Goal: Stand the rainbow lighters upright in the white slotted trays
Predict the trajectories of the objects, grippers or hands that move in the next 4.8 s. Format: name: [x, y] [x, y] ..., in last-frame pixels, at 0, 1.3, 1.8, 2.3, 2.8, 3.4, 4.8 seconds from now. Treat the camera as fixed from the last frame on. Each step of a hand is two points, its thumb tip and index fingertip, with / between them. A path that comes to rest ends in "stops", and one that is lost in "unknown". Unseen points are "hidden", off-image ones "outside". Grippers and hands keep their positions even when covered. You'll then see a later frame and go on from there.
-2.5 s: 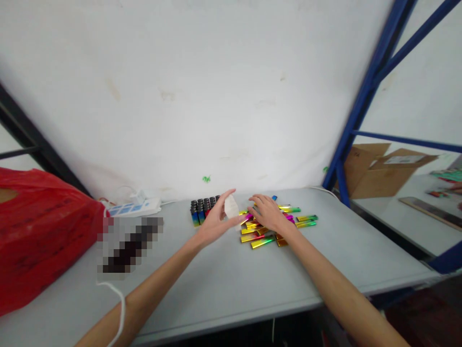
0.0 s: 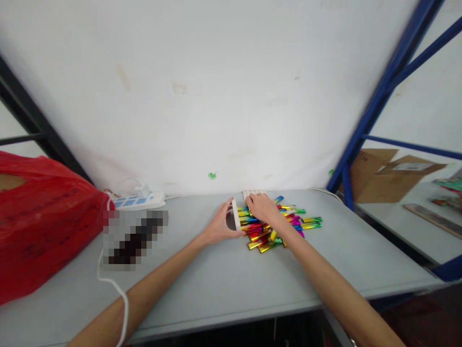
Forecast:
white slotted tray: [236, 215] [236, 216] [233, 217] [232, 218] [226, 217] [217, 203] [227, 194]
left hand: [245, 234]/[235, 198] [244, 235]/[236, 198] [241, 235]/[235, 198] [238, 236]/[236, 203] [229, 233]/[230, 201] [217, 211]/[215, 205] [246, 196]/[246, 198]

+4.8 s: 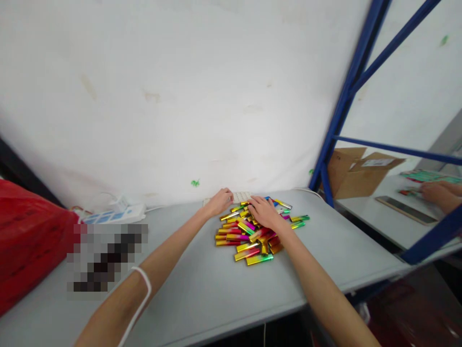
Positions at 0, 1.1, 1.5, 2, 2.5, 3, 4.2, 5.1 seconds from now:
white slotted tray: [243, 197] [207, 245] [212, 242] stops
magenta and gold lighter: hidden [247, 193] [235, 193] [216, 207] [217, 214] [187, 227] [171, 232] [171, 232]
left hand: [232, 202]/[232, 203] [194, 261]/[198, 243] [202, 256]/[203, 233] [204, 255]/[202, 236] [203, 260]/[201, 228] [200, 259]/[201, 236] stops
right hand: [250, 206]/[247, 203] [249, 194]/[251, 194] [243, 190]/[244, 197] [223, 201]/[231, 212] [226, 207]/[232, 218] [201, 218]/[208, 226] unknown

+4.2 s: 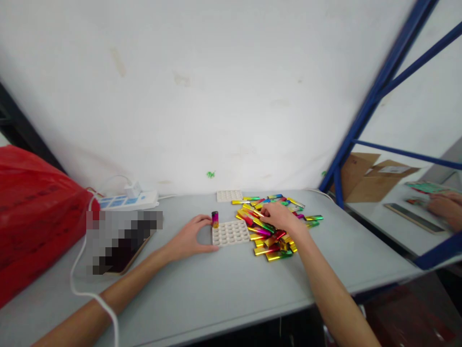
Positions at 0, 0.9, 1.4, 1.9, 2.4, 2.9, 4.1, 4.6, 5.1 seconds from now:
white slotted tray: [231, 233] [231, 233] [229, 233] [228, 234] [229, 235] [230, 232] [223, 228] [231, 230] [227, 233]
magenta and gold lighter: hidden [238, 208] [240, 211] [219, 222] [213, 220] stops
green and gold lighter: hidden hidden hidden hidden hidden [249, 199] [246, 202] [247, 208] [225, 219]

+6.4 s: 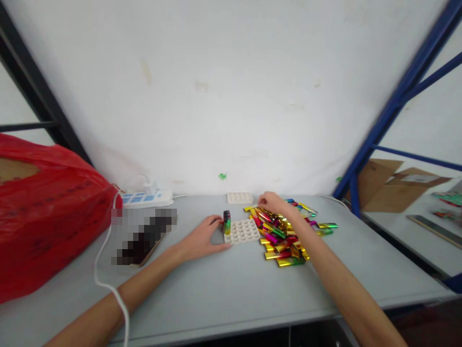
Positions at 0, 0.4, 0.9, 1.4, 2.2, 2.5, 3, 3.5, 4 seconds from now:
silver and gold lighter: [252, 208] [251, 207] [250, 197] [256, 209] [250, 216] [246, 212] [234, 226] [230, 229] [230, 229]
right hand: [260, 206]/[258, 206] [258, 208]/[255, 207] [259, 193]/[256, 197] [258, 194]/[255, 201] [246, 205]/[251, 221] [247, 200]/[243, 218] [230, 222]/[236, 230] [234, 219]/[241, 224] [263, 214]/[263, 215]

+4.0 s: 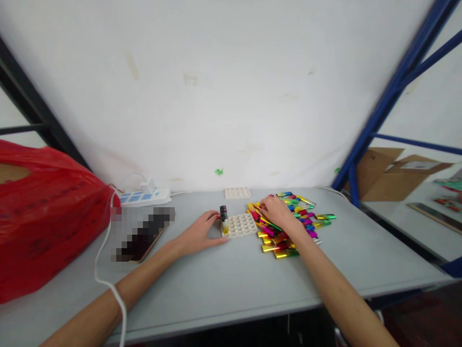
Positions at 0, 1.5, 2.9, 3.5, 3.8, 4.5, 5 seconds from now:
red and gold lighter: [260, 206] [247, 206] [226, 229] [221, 229] stops
silver and gold lighter: hidden hidden hidden hidden [269, 200] [256, 201] [255, 203]
right hand: [261, 208]/[261, 209] [243, 197]/[244, 209] [222, 229]/[230, 226] [263, 207]/[263, 207] [266, 207]/[265, 206] [253, 193]/[254, 200] [253, 191]/[254, 209]

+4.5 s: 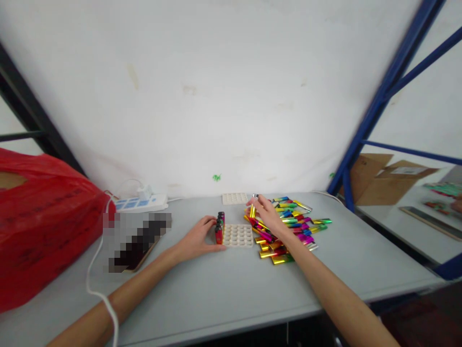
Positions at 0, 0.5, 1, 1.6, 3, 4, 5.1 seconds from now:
silver and gold lighter: [253, 206] [252, 209] [244, 213] [234, 217] [228, 221] stops
red and gold lighter: hidden hidden hidden hidden [263, 195] [261, 196] [254, 205]

